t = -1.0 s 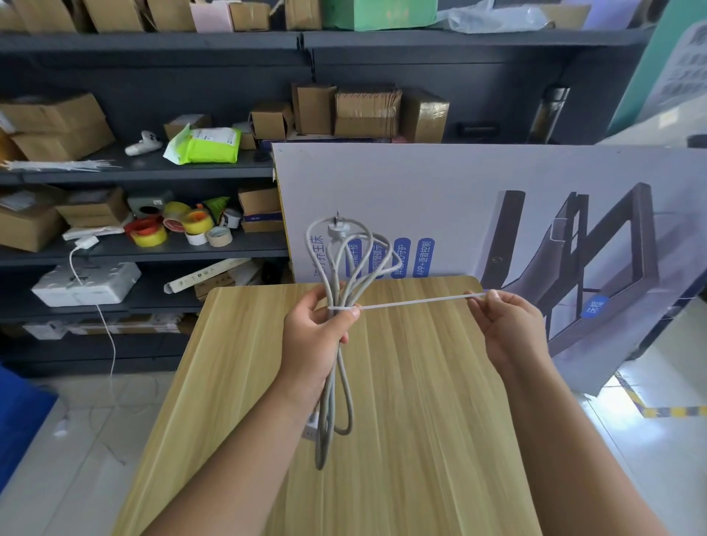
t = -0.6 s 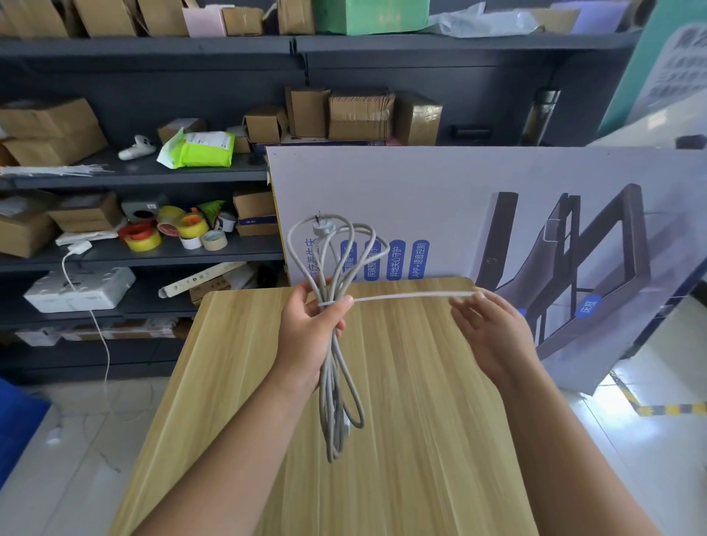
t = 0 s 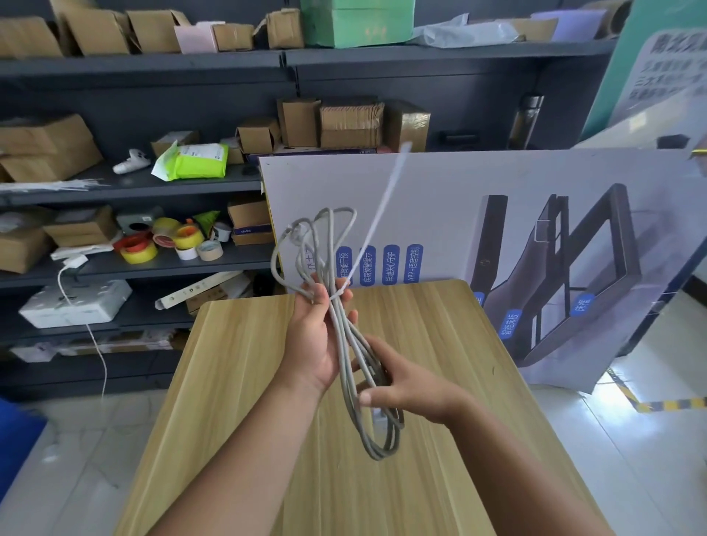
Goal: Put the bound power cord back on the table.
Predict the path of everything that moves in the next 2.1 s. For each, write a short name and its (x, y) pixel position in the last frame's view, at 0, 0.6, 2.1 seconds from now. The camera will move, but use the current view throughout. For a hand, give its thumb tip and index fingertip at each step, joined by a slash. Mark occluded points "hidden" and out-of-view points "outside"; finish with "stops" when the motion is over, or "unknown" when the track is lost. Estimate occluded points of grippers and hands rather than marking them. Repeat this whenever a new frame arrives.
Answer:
gray coiled power cord with socket: (344, 329) (324, 328) (358, 468)
white zip tie: (374, 224) (322, 324) (360, 523)
left hand: (322, 287)/(333, 277) (294, 299)/(295, 291) (277, 462)/(282, 455)
right hand: (349, 400)/(348, 340) (380, 385)/(368, 338) (402, 482)/(382, 445)

